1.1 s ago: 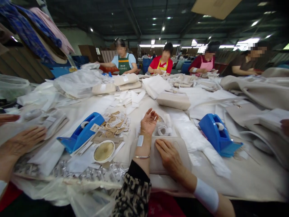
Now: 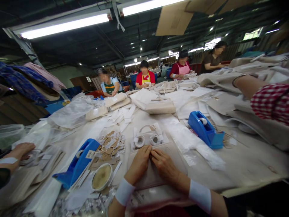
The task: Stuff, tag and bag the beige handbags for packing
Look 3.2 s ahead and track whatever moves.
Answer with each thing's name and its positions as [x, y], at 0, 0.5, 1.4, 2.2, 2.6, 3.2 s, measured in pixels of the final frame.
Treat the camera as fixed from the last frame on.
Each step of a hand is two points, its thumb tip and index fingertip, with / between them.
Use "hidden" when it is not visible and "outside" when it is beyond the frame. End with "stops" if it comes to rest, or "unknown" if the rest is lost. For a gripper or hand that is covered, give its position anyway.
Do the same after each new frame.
beige handbag: [156, 166] [155, 169] [158, 170] [152, 167] [156, 164] [163, 162]
left hand: [146, 156]/[153, 147] [150, 155]/[152, 151] [155, 157]/[156, 154] [149, 153]/[153, 152] [146, 129]/[148, 131] [148, 128]/[150, 129]
right hand: [153, 160]/[147, 156] [155, 161]/[147, 159] [155, 162]/[153, 160] [156, 157]/[148, 153] [156, 156]/[149, 153] [175, 129]/[172, 127]

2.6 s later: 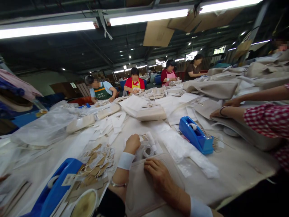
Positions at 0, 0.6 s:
beige handbag: [151, 183] [159, 179]
right hand: [151, 173]/[143, 170] [168, 137]/[165, 135]

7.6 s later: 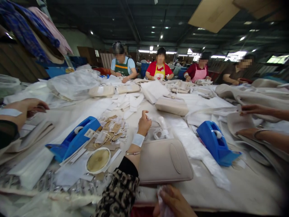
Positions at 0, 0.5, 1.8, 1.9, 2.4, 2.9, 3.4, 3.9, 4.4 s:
beige handbag: [163, 160] [164, 162] [161, 166] [161, 167] [165, 167] [164, 165] [160, 166] [159, 168] [159, 169]
white wrapping strip: [163, 202] hidden [153, 141] [153, 142] [153, 155] [154, 148] [157, 157] [157, 165] [157, 173]
left hand: [149, 121]/[149, 113] [152, 120]/[151, 111] [154, 123]/[156, 124] [154, 125]/[157, 125] [155, 128]/[157, 127] [153, 119]/[157, 118] [156, 143]/[159, 143] [155, 156]/[161, 149] [154, 172]/[161, 163]

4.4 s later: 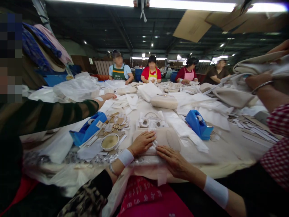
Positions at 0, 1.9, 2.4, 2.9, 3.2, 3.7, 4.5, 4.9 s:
white wrapping strip: [155, 145] [160, 159] [162, 162] [155, 144] [155, 147] [156, 147] [161, 162] [158, 160]
left hand: [153, 145]/[158, 138] [134, 148]/[128, 155] [151, 149]/[146, 147] [153, 144]/[157, 138] [152, 144]/[157, 138] [153, 145]/[157, 138] [152, 142]/[157, 137] [154, 146]/[158, 138]

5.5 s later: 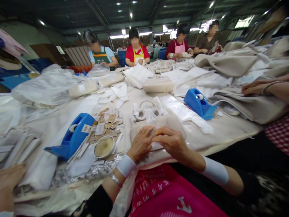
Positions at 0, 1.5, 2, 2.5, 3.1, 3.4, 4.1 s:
white wrapping strip: [154, 137] [154, 126] [156, 127] [155, 126] [155, 130] [154, 130] [154, 135]
right hand: [157, 140]/[153, 144] [179, 106]/[174, 105] [206, 98]/[209, 97] unknown

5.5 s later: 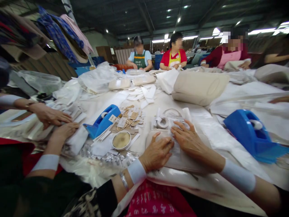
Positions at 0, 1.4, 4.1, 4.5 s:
beige handbag: [178, 152] [188, 164] hidden [206, 157]
white wrapping strip: [174, 148] [181, 162] hidden hidden
white wrapping strip: hidden hidden [150, 92] [254, 152]
left hand: [172, 154]/[176, 144] [168, 136]/[166, 122] unknown
right hand: [177, 135]/[172, 132] [215, 162]/[207, 147] [153, 81]/[155, 81] [238, 128]/[238, 114]

